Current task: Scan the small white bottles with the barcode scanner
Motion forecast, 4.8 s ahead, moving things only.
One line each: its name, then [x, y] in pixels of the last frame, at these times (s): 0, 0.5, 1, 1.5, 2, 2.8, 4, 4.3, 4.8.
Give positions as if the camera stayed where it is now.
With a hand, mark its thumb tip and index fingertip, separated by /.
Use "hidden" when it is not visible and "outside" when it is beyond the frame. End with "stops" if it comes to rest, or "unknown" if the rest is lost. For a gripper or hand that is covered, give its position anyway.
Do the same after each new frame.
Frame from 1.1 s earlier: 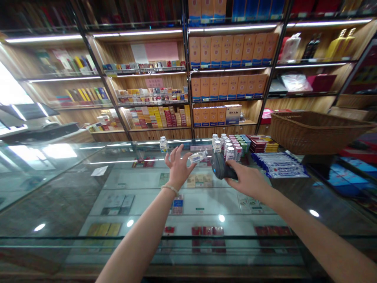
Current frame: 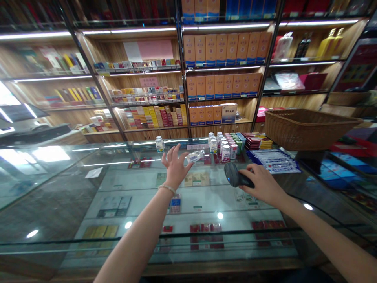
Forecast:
small white bottle: [195, 156] [196, 156] [199, 156] [203, 158] [203, 161] [204, 159] [205, 164] [207, 161] [216, 153]
left hand: [191, 163]/[189, 156] [192, 162]/[189, 155] [194, 162]/[191, 154] [199, 164]/[196, 156] [205, 169]/[198, 156] [204, 167]/[201, 164] [203, 173]/[200, 169] [204, 169]/[202, 168] [212, 159]/[210, 159]
right hand: [242, 184]/[239, 174] [240, 177]/[239, 166] [209, 155]/[206, 147] [211, 158]/[209, 151] [209, 155]/[214, 157] [208, 157]/[210, 151] [221, 154]/[216, 149] [231, 148]/[227, 143] [233, 146]/[230, 143]

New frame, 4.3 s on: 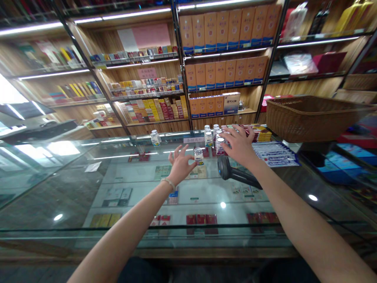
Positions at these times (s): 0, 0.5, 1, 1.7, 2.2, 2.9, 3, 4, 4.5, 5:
small white bottle: [199, 156] [209, 146] [209, 143] stops
left hand: [197, 163]/[195, 162] [206, 153]/[204, 153] [206, 149]/[205, 148] [206, 149]/[205, 148] [203, 151]/[195, 140] [164, 156]/[156, 145] [163, 155]/[154, 145] [161, 142]/[150, 143] [159, 142]/[151, 144] [162, 148]/[155, 148]

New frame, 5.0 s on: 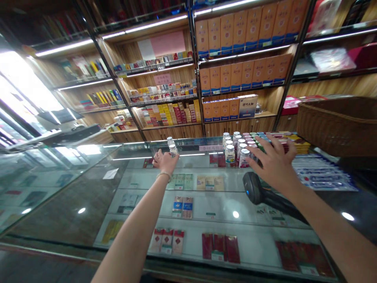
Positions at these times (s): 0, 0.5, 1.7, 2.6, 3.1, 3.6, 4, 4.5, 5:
dark gray barcode scanner: [262, 192] [262, 192] [262, 192] [262, 192] [262, 192] [261, 187] [261, 187] [255, 169] [238, 186]
small white bottle: [173, 150] [184, 154] [219, 175] [220, 168] [220, 169] [216, 166] [214, 166] [206, 160] [201, 160]
left hand: [178, 155]/[171, 155] [188, 160]/[183, 158] [218, 181]/[217, 174] [219, 177]/[213, 162] [217, 175]/[213, 164] [212, 172]/[210, 163] [211, 172]/[208, 163] [203, 166]/[198, 158] [200, 166]/[195, 158]
right hand: [248, 157]/[247, 149] [245, 158]/[244, 149] [230, 176]/[226, 164] [233, 165]/[234, 162] [233, 164]/[234, 161] [256, 199]/[262, 168] [258, 199]/[262, 184] [259, 183]/[255, 170] [244, 204]/[235, 186]

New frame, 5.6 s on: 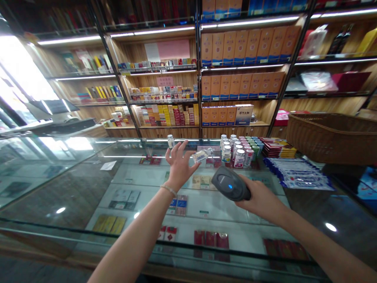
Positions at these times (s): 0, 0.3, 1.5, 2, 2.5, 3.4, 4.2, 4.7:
dark gray barcode scanner: [232, 185] [232, 186] [237, 176] [247, 192] stops
small white bottle: [201, 156] [201, 156] [202, 155] [203, 155] [203, 155] [207, 157] [213, 161] [207, 157]
left hand: [199, 162]/[195, 154] [199, 162]/[195, 155] [198, 161]/[196, 154] [200, 161]/[197, 154] [200, 162]/[197, 154] [203, 163]/[200, 155] [211, 169]/[208, 161] [208, 165]/[201, 161]
right hand: [237, 201]/[229, 186] [236, 202]/[229, 184] [243, 187]/[241, 177] [255, 203]/[250, 191] [255, 204]/[250, 191] [216, 152]/[218, 153] [217, 159]/[216, 153] [217, 153]/[219, 150]

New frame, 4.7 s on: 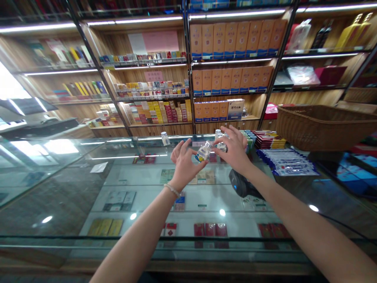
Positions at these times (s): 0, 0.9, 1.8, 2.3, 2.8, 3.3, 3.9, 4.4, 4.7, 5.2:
small white bottle: [203, 153] [208, 163] [209, 163] [221, 155] [222, 151] stops
left hand: [205, 161]/[198, 157] [214, 174]/[205, 165] [207, 169]/[205, 167] [218, 161]/[216, 161] [220, 157]/[218, 157] [220, 156]/[217, 157] [220, 156]/[218, 156] [220, 159]/[212, 144] [214, 162]/[208, 144] [183, 158]/[174, 143]
right hand: [213, 148]/[214, 145] [210, 162]/[210, 157] [220, 158]/[212, 156] [231, 144]/[223, 148] [232, 143]/[225, 145] [233, 143]/[225, 144] [232, 144]/[225, 143] [232, 145]/[225, 137] [227, 149]/[222, 139] [223, 153]/[217, 141]

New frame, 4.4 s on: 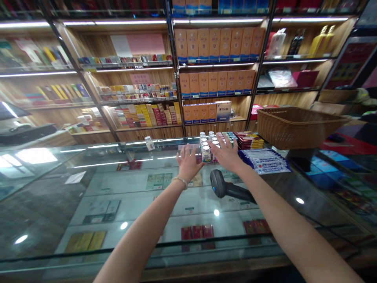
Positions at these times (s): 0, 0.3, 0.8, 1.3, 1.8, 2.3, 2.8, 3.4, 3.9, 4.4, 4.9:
small white bottle: [150, 143] [150, 143] [150, 143] [150, 143] [150, 143] [148, 145] [149, 145] [156, 151] [167, 157] [186, 163] [189, 165]
left hand: [203, 163]/[196, 148] [198, 166]/[191, 148] [167, 164]/[157, 149] [150, 160]/[139, 150] [152, 151]/[140, 144] [155, 148]/[143, 143] [153, 146]/[147, 147] [160, 152]/[154, 152] [171, 162]/[166, 161] [189, 169]/[184, 165] [192, 170]/[188, 165]
right hand: [212, 149]/[207, 141] [208, 153]/[204, 143] [202, 157]/[197, 146] [192, 170]/[188, 155] [184, 183]/[180, 165] [181, 186]/[179, 169] [183, 184]/[180, 168] [184, 180]/[182, 166] [187, 175]/[186, 162] [193, 169]/[192, 156] [196, 165]/[196, 153]

